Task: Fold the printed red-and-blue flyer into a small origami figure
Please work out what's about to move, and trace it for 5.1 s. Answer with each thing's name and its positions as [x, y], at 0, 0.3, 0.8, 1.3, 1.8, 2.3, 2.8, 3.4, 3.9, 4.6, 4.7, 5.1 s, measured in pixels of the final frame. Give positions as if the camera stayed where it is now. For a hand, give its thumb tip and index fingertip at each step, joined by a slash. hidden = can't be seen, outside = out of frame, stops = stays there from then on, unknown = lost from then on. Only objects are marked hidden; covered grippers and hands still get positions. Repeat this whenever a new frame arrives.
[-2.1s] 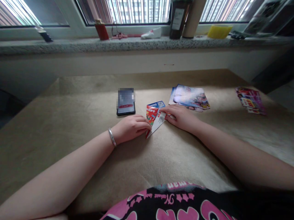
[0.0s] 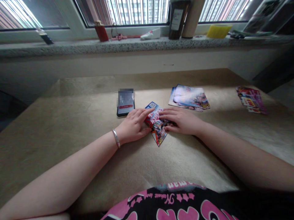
red-and-blue printed flyer: [157, 122] [157, 122] [156, 121] [156, 119] [155, 113] [154, 112] [154, 113] [155, 113] [155, 118] [153, 117] stops
left hand: [150, 128]/[154, 110] [147, 125]/[151, 117] [144, 126]/[147, 123] [140, 124]/[138, 124] [141, 120]/[135, 123] [142, 118]/[138, 117] [139, 118]/[138, 117] [141, 120]/[139, 118] [144, 124]/[149, 123] [147, 130]/[151, 129] [147, 131]/[151, 129] [153, 138]/[147, 132]
right hand: [165, 129]/[158, 120] [166, 128]/[160, 118] [170, 123]/[165, 120] [176, 125]/[169, 122] [172, 115]/[173, 117] [169, 117]/[171, 114] [174, 116]/[170, 112] [174, 116]/[172, 117] [173, 123]/[169, 124] [166, 128]/[163, 129] [166, 127]/[165, 129] [164, 126]/[164, 128]

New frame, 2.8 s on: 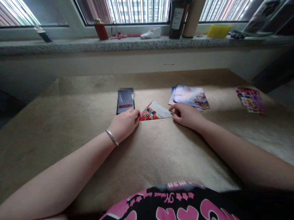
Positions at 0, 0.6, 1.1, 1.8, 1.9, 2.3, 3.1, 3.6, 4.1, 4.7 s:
left hand: [138, 118]/[138, 116] [141, 119]/[139, 118] [144, 124]/[149, 122] [147, 130]/[151, 128] [146, 131]/[150, 129] [153, 137]/[147, 132] [149, 124]/[144, 127] [148, 122]/[144, 123] [145, 120]/[146, 120] [148, 127]/[147, 125]
right hand: [174, 115]/[170, 112] [174, 115]/[172, 116] [173, 123]/[169, 124] [166, 127]/[163, 129] [167, 127]/[165, 129] [164, 125]/[164, 128] [166, 123]/[163, 124] [165, 123]/[162, 123] [164, 122]/[160, 122] [164, 122]/[160, 122]

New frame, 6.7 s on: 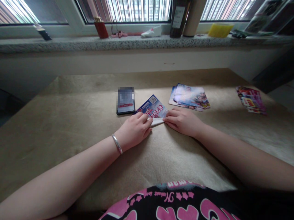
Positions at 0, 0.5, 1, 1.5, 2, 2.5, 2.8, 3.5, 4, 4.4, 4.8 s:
left hand: [151, 129]/[152, 122] [155, 133]/[157, 122] [156, 134]/[158, 122] [154, 136]/[159, 125] [152, 135]/[159, 126] stops
right hand: [165, 123]/[164, 123] [166, 122]/[164, 122] [166, 123]/[161, 124] [166, 124]/[161, 126] [167, 125]/[160, 126] [171, 123]/[165, 125] [174, 121]/[168, 124] [181, 117]/[173, 121] [184, 116]/[175, 120] [184, 116]/[177, 121] [182, 115]/[176, 119]

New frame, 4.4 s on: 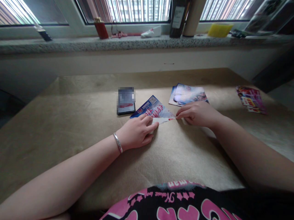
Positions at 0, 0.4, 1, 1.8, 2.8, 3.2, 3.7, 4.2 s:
left hand: [153, 135]/[157, 127] [153, 134]/[157, 126] [154, 133]/[159, 126] [152, 131]/[158, 126] [140, 129]/[149, 132] [139, 128]/[148, 132] [136, 129]/[144, 134] [135, 128]/[142, 135]
right hand: [185, 115]/[177, 120] [183, 114]/[177, 118] [170, 124]/[162, 126] [169, 124]/[161, 125] [170, 124]/[161, 125] [171, 124]/[162, 125] [171, 124]/[163, 126] [179, 118]/[174, 123]

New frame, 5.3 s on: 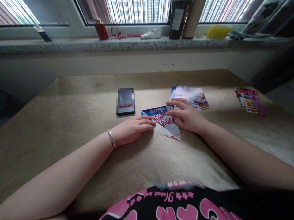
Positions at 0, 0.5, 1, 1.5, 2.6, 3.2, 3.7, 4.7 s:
red-and-blue printed flyer: [164, 120] [162, 120] [159, 112] [160, 111] [165, 115] [166, 116] [163, 115] [161, 116]
left hand: [148, 128]/[154, 131] [148, 127]/[151, 122] [151, 125]/[152, 115] [149, 126]/[150, 117] [147, 129]/[154, 126] [149, 129]/[157, 125] stops
right hand: [175, 116]/[167, 116] [175, 117]/[170, 118] [172, 119]/[166, 120] [170, 126]/[164, 121] [172, 115]/[169, 117] [173, 114]/[169, 113] [168, 118]/[165, 115] [163, 118]/[166, 120]

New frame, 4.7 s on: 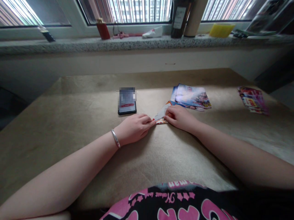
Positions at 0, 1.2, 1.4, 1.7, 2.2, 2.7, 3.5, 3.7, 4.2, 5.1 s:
red-and-blue printed flyer: [163, 115] [165, 113] [163, 114] [162, 115] [161, 115] [161, 115] [159, 114] [163, 112] [165, 110] [165, 109]
left hand: [150, 128]/[158, 123] [150, 128]/[158, 124] [148, 128]/[156, 125] [147, 129]/[156, 126] [148, 128]/[155, 126] [144, 127]/[153, 127] [144, 125]/[153, 125] [146, 127]/[154, 124] [145, 126]/[152, 125] [143, 126]/[151, 125]
right hand: [165, 118]/[168, 119] [159, 119]/[163, 118] [159, 120]/[163, 120] [159, 120]/[163, 120] [159, 119]/[163, 119] [159, 119]/[163, 119] [157, 119]/[160, 119] [157, 120]/[156, 121] [157, 124]/[154, 126] [157, 124]/[155, 125]

